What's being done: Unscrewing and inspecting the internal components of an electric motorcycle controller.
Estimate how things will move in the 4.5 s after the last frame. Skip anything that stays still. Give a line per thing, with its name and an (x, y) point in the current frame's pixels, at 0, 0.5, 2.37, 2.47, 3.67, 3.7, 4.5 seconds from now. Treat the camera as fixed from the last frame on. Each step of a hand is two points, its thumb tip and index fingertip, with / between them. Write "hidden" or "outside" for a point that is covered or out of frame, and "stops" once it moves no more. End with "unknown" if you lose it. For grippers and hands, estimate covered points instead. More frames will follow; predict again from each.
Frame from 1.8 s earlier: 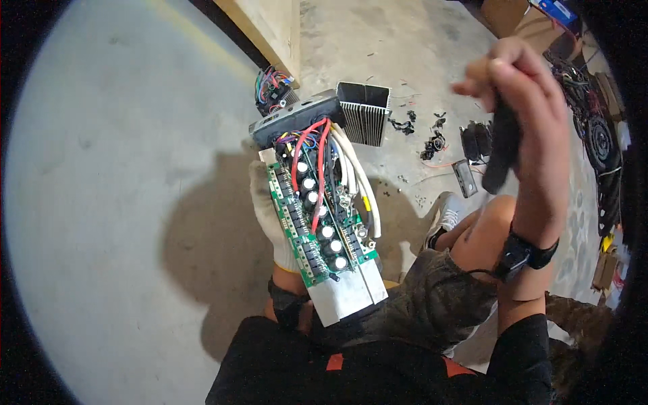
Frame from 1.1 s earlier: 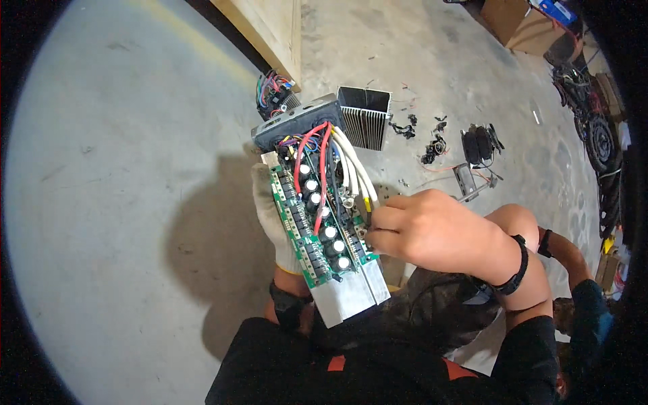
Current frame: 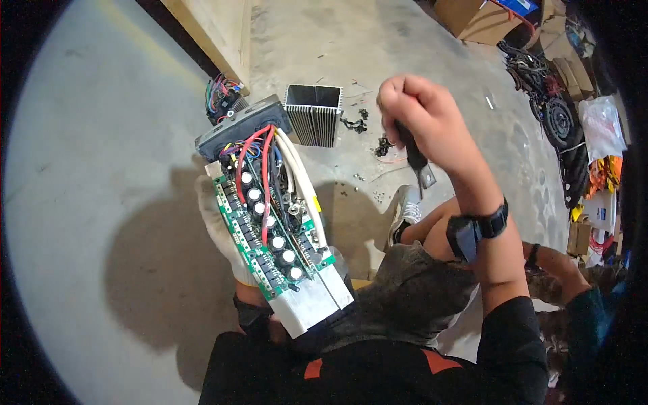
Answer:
controller circuit board with wires and end cap: (271, 221) (264, 227) (272, 226) (247, 235) (233, 232) (232, 234) (254, 218)
black and red screwdriver: (413, 152) (371, 175) (390, 156) (367, 160) hidden hidden (355, 150)
left hand: (197, 181)/(221, 150) (177, 207)/(199, 175) (201, 198)/(223, 174) (185, 208)/(205, 184) (175, 231)/(196, 202) (176, 231)/(197, 202) (197, 201)/(225, 172)
right hand: (381, 95)/(377, 111) (358, 141)/(360, 151) (339, 120)/(345, 130) (333, 134)/(338, 141) (334, 182)/(332, 182) (334, 182)/(333, 183) (317, 126)/(322, 124)

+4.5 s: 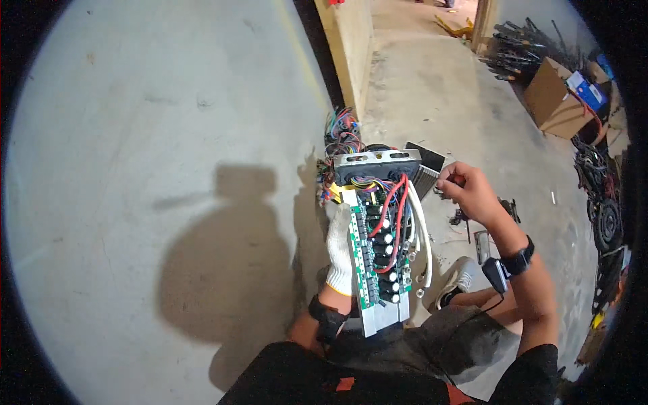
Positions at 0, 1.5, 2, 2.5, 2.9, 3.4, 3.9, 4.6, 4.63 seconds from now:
controller circuit board with wires and end cap: (381, 238) (383, 233) (383, 235) (387, 235) (388, 235) (387, 236) (389, 237) (398, 236) (401, 237)
black and red screwdriver: (463, 211) (453, 236) (446, 267) (444, 275) (446, 277) (445, 276) (450, 272) (495, 226) (495, 226)
left hand: (331, 205)/(370, 191) (341, 198)/(387, 188) (334, 194)/(376, 178) (332, 190)/(374, 172) (327, 194)/(369, 174) (346, 219)/(390, 218) (355, 207)/(397, 202) (351, 191)/(395, 188) (354, 192)/(398, 189)
right hand: (441, 182)/(443, 183) (436, 242)/(436, 234) (440, 274)/(431, 264) (439, 280)/(432, 264) (437, 282)/(439, 271) (434, 282)/(441, 273) (440, 278)/(443, 267) (479, 212)/(479, 204) (476, 217)/(476, 207)

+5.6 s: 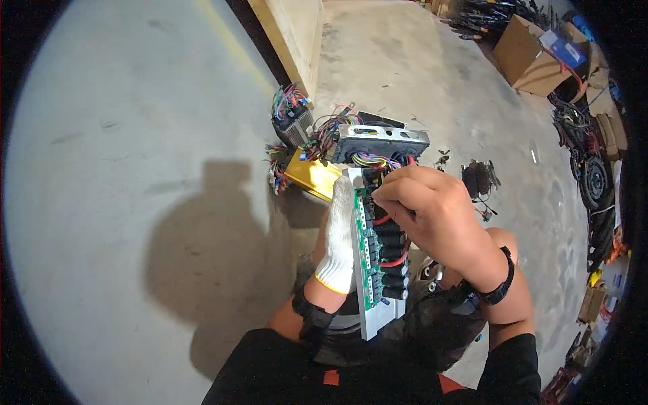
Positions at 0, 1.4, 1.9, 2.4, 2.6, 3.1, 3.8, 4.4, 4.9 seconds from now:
left hand: (342, 181)/(380, 170) (362, 187)/(385, 202) (363, 192)/(384, 195) (365, 193)/(385, 196) (369, 193)/(387, 195) (369, 194)/(387, 191) (373, 192)/(393, 192) (376, 191)/(396, 196) (371, 195)/(387, 194)
right hand: (386, 206)/(386, 196) (391, 207)/(389, 192) (397, 210)/(396, 199) (399, 211)/(400, 202) (398, 208)/(398, 198) (402, 212)/(405, 205) stops

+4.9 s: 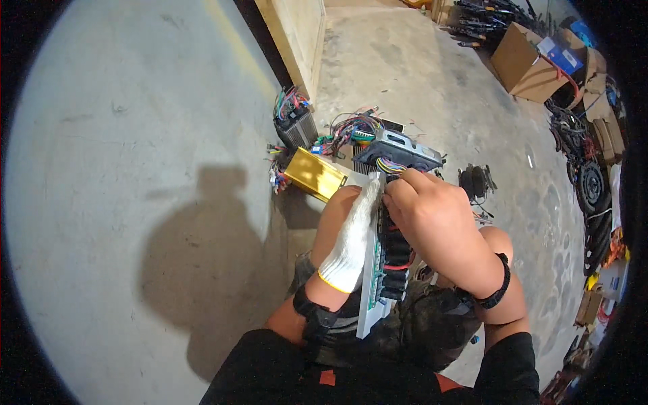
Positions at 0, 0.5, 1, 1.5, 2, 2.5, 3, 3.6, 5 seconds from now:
left hand: (366, 192)/(381, 193) (362, 187)/(379, 188) (361, 182)/(378, 206) (358, 187)/(375, 186) (354, 186)/(373, 196) (358, 189)/(375, 188) (359, 188)/(375, 208) (365, 189)/(377, 202) (345, 165)/(398, 167)
right hand: (395, 202)/(398, 197) (397, 204)/(398, 195) (394, 200)/(399, 196) (389, 201)/(390, 191) (390, 207)/(385, 189) stops

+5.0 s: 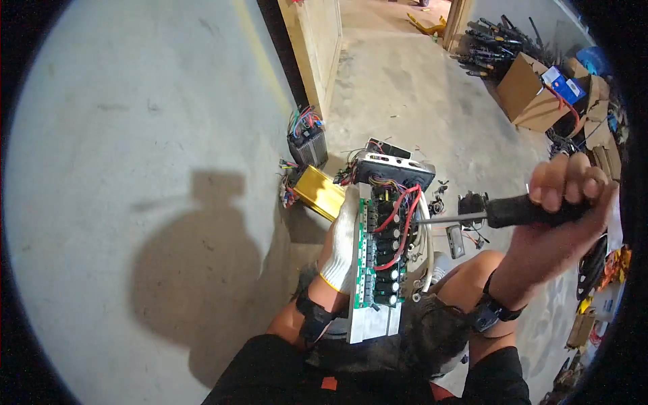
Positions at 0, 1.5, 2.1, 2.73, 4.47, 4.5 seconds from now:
black and red screwdriver: (506, 212) (434, 192) (437, 193) (436, 173) (455, 185) (453, 185)
left hand: (348, 187)/(394, 190) (339, 188)/(386, 193) (342, 190)/(383, 187) (344, 193)/(379, 201) (349, 187)/(381, 191) (345, 188)/(378, 192)
right hand: (616, 188)/(584, 189) (445, 204)/(493, 160) (445, 207)/(488, 151) (460, 166)/(478, 116) (478, 177)/(480, 174) (474, 172)/(477, 177)

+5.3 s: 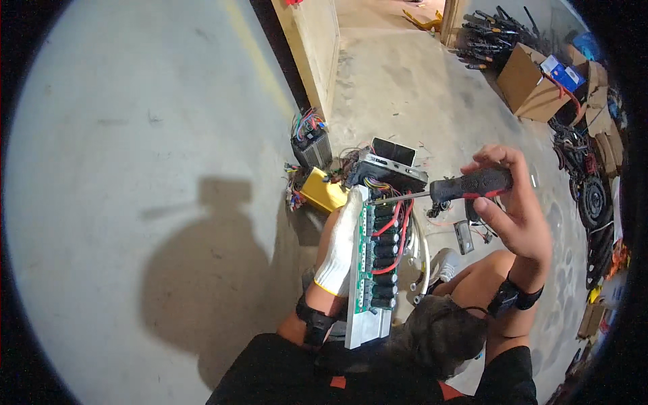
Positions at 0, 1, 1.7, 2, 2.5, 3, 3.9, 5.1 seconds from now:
left hand: (357, 188)/(384, 197) (358, 190)/(380, 205) (353, 191)/(379, 196) (351, 190)/(376, 198) (348, 188)/(379, 194) (351, 190)/(374, 198) (338, 191)/(378, 200) (346, 188)/(374, 196)
right hand: (474, 191)/(485, 154) (480, 168)/(488, 175) (469, 184)/(476, 166) (481, 183)/(486, 180) (471, 215)/(480, 177) (474, 207)/(483, 160) (474, 187)/(484, 183) (472, 194)/(473, 164)

